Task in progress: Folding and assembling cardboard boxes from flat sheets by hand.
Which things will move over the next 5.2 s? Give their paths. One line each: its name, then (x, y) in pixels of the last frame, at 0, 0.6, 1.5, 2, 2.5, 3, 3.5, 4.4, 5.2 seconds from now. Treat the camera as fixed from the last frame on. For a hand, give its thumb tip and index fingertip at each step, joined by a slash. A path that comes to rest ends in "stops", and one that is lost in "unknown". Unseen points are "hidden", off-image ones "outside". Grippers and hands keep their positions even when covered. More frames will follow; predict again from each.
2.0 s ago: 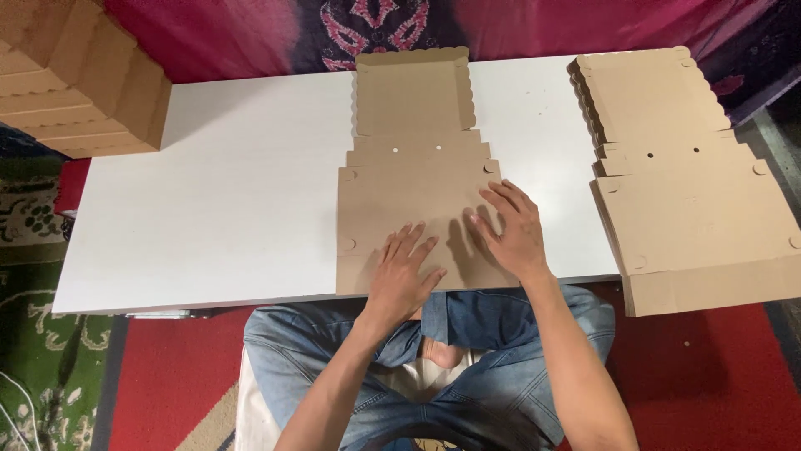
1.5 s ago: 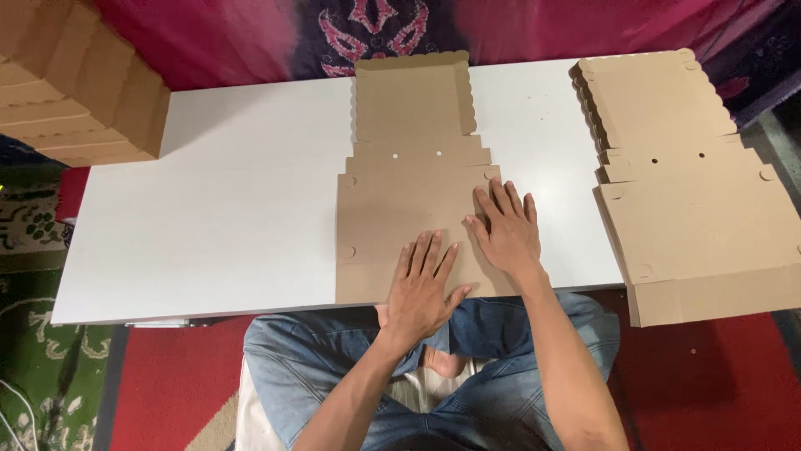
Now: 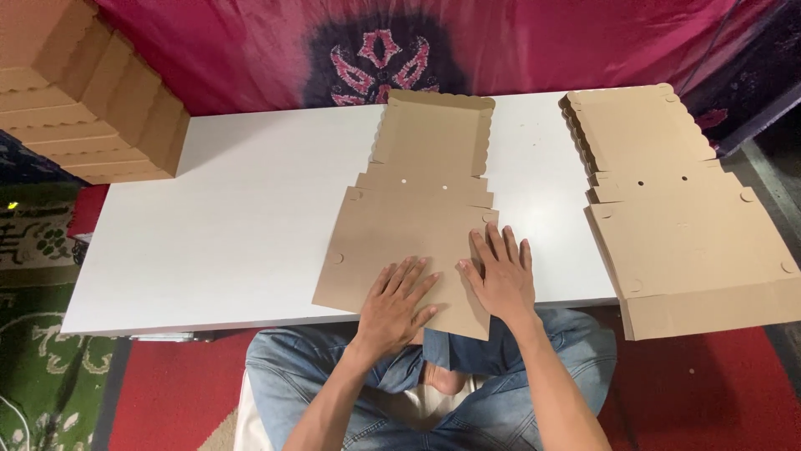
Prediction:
flat cardboard box blank: (419, 210) (427, 222) (435, 236) (435, 231) (434, 230) (429, 227) (430, 227) (477, 234) (483, 234)
left hand: (439, 306)/(438, 273) (395, 282)/(395, 249) (381, 272)/(361, 239) (405, 280)/(386, 251) (403, 282)/(385, 251) (401, 281)/(382, 251) (402, 280)/(382, 250) (437, 277)/(420, 244) (418, 292)/(406, 258)
right hand: (462, 260)/(474, 234) (441, 309)/(466, 275) (452, 311)/(468, 285) (475, 280)/(490, 256) (477, 281)/(482, 268) (512, 252)/(518, 241) (497, 253)/(505, 246) (507, 281)/(534, 266) (479, 281)/(501, 255)

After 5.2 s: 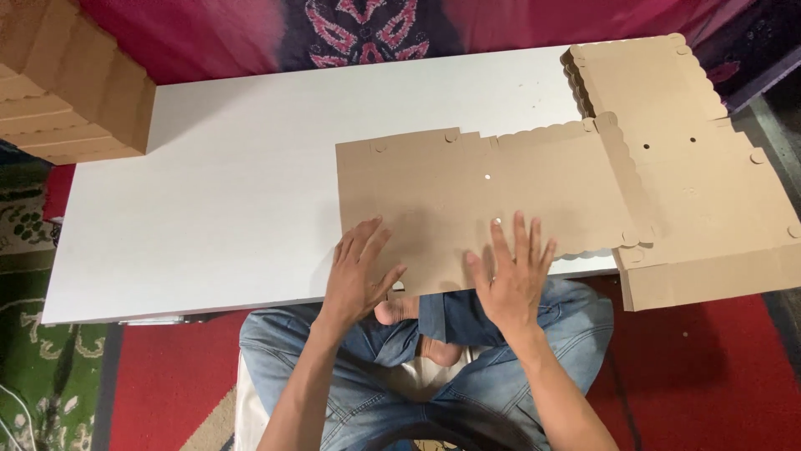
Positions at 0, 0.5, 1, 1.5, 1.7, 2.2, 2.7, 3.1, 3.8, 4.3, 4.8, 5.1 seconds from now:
flat cardboard box blank: (473, 202) (476, 186) (473, 159) (472, 152) (472, 152) (468, 151) (468, 156) (471, 162) stops
left hand: (405, 266)/(392, 230) (391, 294)/(383, 232) (390, 268)/(378, 210) (391, 254)/(379, 204) (390, 255)/(379, 206) (388, 255)/(376, 217) (385, 258)/(376, 220) (363, 269)/(370, 227) (358, 258)/(368, 221) (373, 266)/(370, 216) (370, 259)/(370, 220) (371, 258)/(367, 220)
right hand: (470, 252)/(492, 223) (442, 254)/(453, 216) (436, 224)/(452, 193) (408, 228)/(402, 223) (407, 230)/(404, 226) (391, 248)/(400, 230) (390, 252)/(392, 236) (392, 260)/(396, 239) (391, 258)/(387, 231) (387, 257)/(386, 228) (384, 254)/(386, 229) (390, 257)/(386, 225)

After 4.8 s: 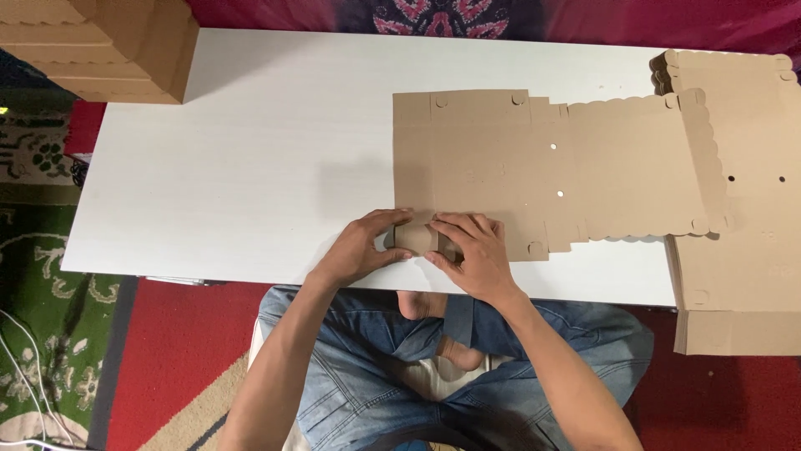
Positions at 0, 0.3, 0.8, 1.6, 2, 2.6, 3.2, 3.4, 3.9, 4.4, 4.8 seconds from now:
flat cardboard box blank: (538, 172) (535, 169) (531, 163) (532, 148) (532, 119) (536, 113) (535, 109) (536, 110) (534, 112) (534, 116) (536, 120)
left hand: (409, 257)/(414, 213) (411, 256)/(411, 213) (409, 243)/(413, 221) (406, 197)/(415, 199) (419, 159)/(403, 177) (417, 174)/(418, 136) (422, 172)/(422, 155) (422, 174)/(419, 162) (425, 173)/(424, 158) (411, 176)/(422, 165) (419, 180)/(423, 167)
right hand: (423, 252)/(427, 223) (428, 255)/(428, 220) (430, 220)/(427, 224) (428, 198)/(429, 208) (438, 165)/(444, 179) (436, 165)/(443, 168) (441, 164)/(439, 162) (436, 170)/(440, 168) (431, 176)/(441, 170) (445, 180)/(440, 173) (438, 183)/(444, 175)

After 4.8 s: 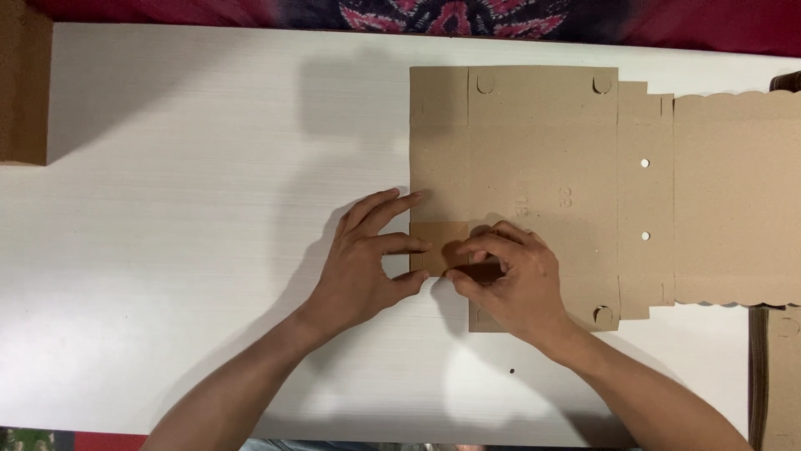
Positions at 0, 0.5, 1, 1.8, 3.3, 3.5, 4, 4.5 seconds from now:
right hand: (452, 271)/(459, 254) (448, 270)/(461, 256) (449, 272)/(461, 257) (454, 269)/(458, 254) (462, 273)/(456, 245) (450, 273)/(455, 242) (432, 271)/(455, 245) (460, 272)/(457, 243)

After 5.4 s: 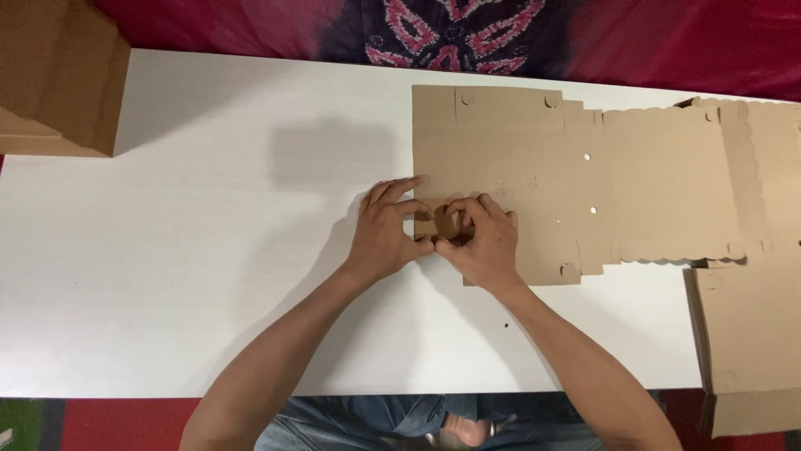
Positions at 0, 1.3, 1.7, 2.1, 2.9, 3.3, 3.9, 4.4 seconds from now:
flat cardboard box blank: (569, 184) (557, 203) (554, 196) (553, 184) (544, 177) (544, 172) stops
left hand: (427, 243)/(432, 218) (405, 241)/(420, 211) (410, 249)/(414, 218) (409, 258)/(413, 225) (414, 249)/(418, 227) (409, 245)/(406, 232) (397, 247)/(399, 237) (393, 250)/(400, 239)
right hand: (439, 239)/(448, 216) (422, 239)/(425, 217) (421, 240)/(426, 214) (412, 252)/(427, 227) (418, 251)/(428, 232) (424, 247)/(430, 229) (437, 246)/(436, 232) (438, 246)/(437, 234)

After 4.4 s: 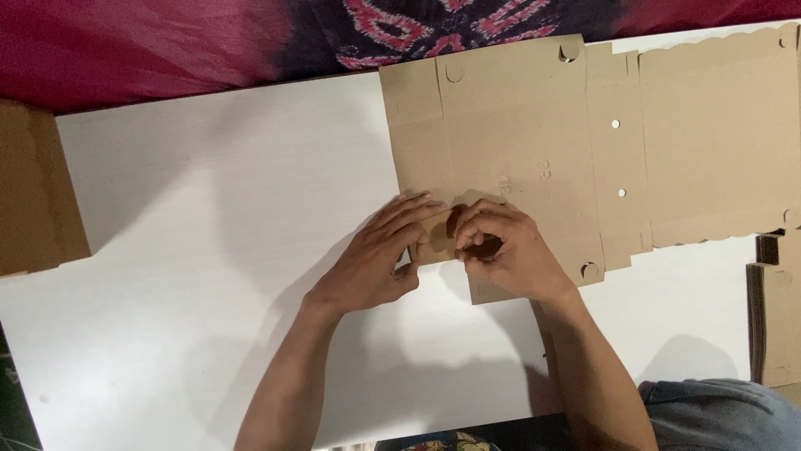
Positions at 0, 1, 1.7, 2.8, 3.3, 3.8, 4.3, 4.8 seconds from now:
left hand: (409, 268)/(416, 259) (421, 267)/(414, 266) (406, 273)/(408, 267) (414, 271)/(416, 244) (423, 266)/(422, 244) (438, 256)/(425, 243) (416, 263)/(416, 252) (420, 265)/(415, 252)
right hand: (461, 258)/(459, 248) (445, 265)/(452, 262) (460, 259)/(453, 243) (432, 261)/(441, 219) (433, 262)/(442, 216) (448, 257)/(445, 213) (456, 257)/(446, 218) (454, 258)/(445, 222)

